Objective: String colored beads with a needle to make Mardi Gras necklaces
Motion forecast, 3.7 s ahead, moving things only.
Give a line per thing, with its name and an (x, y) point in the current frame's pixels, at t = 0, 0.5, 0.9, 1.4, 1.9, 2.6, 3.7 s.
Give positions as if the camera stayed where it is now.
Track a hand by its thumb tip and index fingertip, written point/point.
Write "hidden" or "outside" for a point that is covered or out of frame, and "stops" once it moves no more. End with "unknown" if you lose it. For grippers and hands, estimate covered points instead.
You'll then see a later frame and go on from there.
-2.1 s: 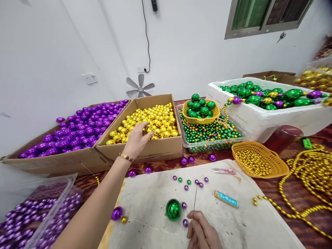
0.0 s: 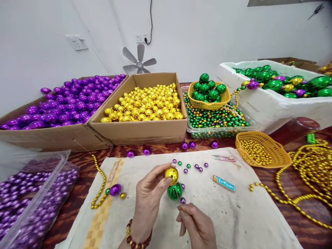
long threaded beading needle: (177, 196) (177, 197) (176, 198) (177, 199) (194, 176) (185, 181) (195, 177)
large gold bead: (171, 176) (169, 175) (169, 176) (172, 179) (195, 189) (191, 194) (201, 197)
small green bead: (179, 163) (179, 163) (179, 163) (179, 163) (179, 163) (175, 158) (197, 186)
left hand: (168, 178)/(169, 165) (164, 175)/(167, 165) (165, 177)/(166, 166) (171, 181)/(170, 169) (179, 164)/(182, 163) (173, 157)/(178, 153) (174, 195)/(185, 186)
right hand: (184, 213)/(177, 212) (185, 214)/(178, 214) (183, 214)/(176, 216) (183, 213)/(177, 217) (198, 207)/(192, 206) (199, 210)/(191, 209) (206, 210)/(202, 216)

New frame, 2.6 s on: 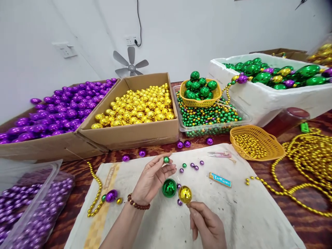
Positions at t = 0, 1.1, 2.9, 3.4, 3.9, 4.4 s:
long threaded beading needle: (179, 182) (188, 177) hidden hidden (190, 177) (187, 177)
large gold bead: (185, 194) (194, 196) hidden hidden (192, 195) (189, 194)
small green bead: (167, 160) (191, 186) hidden hidden (191, 184) (188, 183)
large green bead: (169, 187) (168, 190) (127, 182) (125, 185) stops
left hand: (164, 159)/(170, 155) (169, 196)/(180, 187) (139, 201)/(146, 202) (132, 147)/(135, 145) (160, 160)/(164, 159) (172, 162)/(175, 159)
right hand: (193, 210)/(186, 209) (200, 210)/(196, 216) unknown

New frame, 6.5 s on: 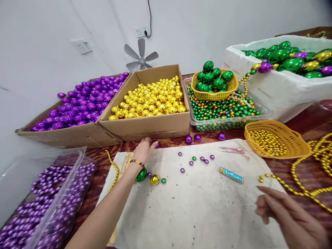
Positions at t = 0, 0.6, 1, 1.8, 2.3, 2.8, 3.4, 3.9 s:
long threaded beading needle: hidden (198, 181) (193, 181) (188, 189) (189, 187) (188, 186) (184, 181) (179, 179)
large purple bead: (157, 145) (167, 156) (178, 161) (175, 157) (180, 164) (178, 164) (173, 159) (169, 156)
left hand: (157, 142)/(153, 143) (166, 153)/(170, 149) (180, 163)/(178, 154) (174, 157)/(173, 147) (179, 163)/(179, 154) (177, 166)/(176, 155) (171, 161)/(170, 152) (168, 156)/(169, 151)
right hand: (269, 199)/(263, 190) (211, 196)/(204, 196) (206, 202)/(200, 203) (201, 211)/(193, 212) (198, 206)/(191, 207) (195, 201)/(189, 203) (192, 195)/(186, 199) (187, 195)/(181, 199)

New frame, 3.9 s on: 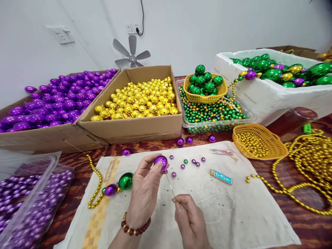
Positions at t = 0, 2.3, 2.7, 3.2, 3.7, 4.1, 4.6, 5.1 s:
long threaded beading needle: (171, 186) hidden (188, 185) (191, 184) (195, 183) (180, 187) (178, 185) (172, 190)
large purple bead: (161, 164) (162, 164) (163, 150) (165, 142) stops
large purple bead: (181, 142) (181, 142) (181, 142) (184, 140) (176, 151) (167, 162) (161, 164) (157, 162)
left hand: (160, 162)/(161, 156) (159, 163)/(162, 154) (165, 150)/(165, 146) (184, 144)/(186, 138) (177, 155)/(175, 143) (164, 166)/(164, 153) (162, 170)/(159, 157) (154, 165)/(152, 153)

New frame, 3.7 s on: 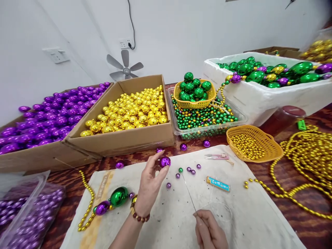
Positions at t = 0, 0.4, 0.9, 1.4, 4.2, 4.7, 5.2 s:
long threaded beading needle: (189, 194) (173, 201) (172, 199) (165, 205) (158, 201) (157, 195) (155, 188)
large purple bead: (165, 163) (149, 178) (139, 182) (133, 181) (119, 187) (116, 184) (134, 189)
left hand: (167, 166)/(164, 153) (151, 180)/(153, 166) (150, 185)/(146, 171) (141, 180)/(140, 167) (144, 189)/(141, 173) (141, 182)/(137, 172) (153, 188)/(147, 177)
right hand: (198, 216)/(192, 221) (181, 221)/(176, 222) (179, 224)/(175, 226) (176, 231)/(171, 234) (160, 214)/(155, 222) unknown

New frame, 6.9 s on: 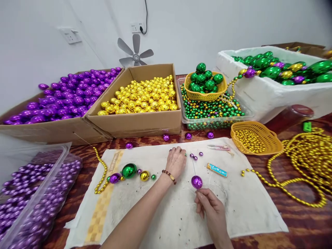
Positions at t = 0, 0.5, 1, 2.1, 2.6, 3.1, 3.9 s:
long threaded beading needle: (195, 171) (193, 171) (190, 170) hidden hidden (194, 168) (184, 175)
large purple bead: (197, 182) (195, 182) (194, 183) hidden hidden (200, 184) (193, 191)
small gold bead: hidden hidden hidden hidden hidden (188, 143) (174, 152)
left hand: (185, 156)/(186, 156) (185, 156)/(187, 155) (178, 174)/(183, 169) (199, 122)/(202, 122) (202, 112)/(200, 109) (189, 141)/(193, 140) (173, 151)/(174, 147)

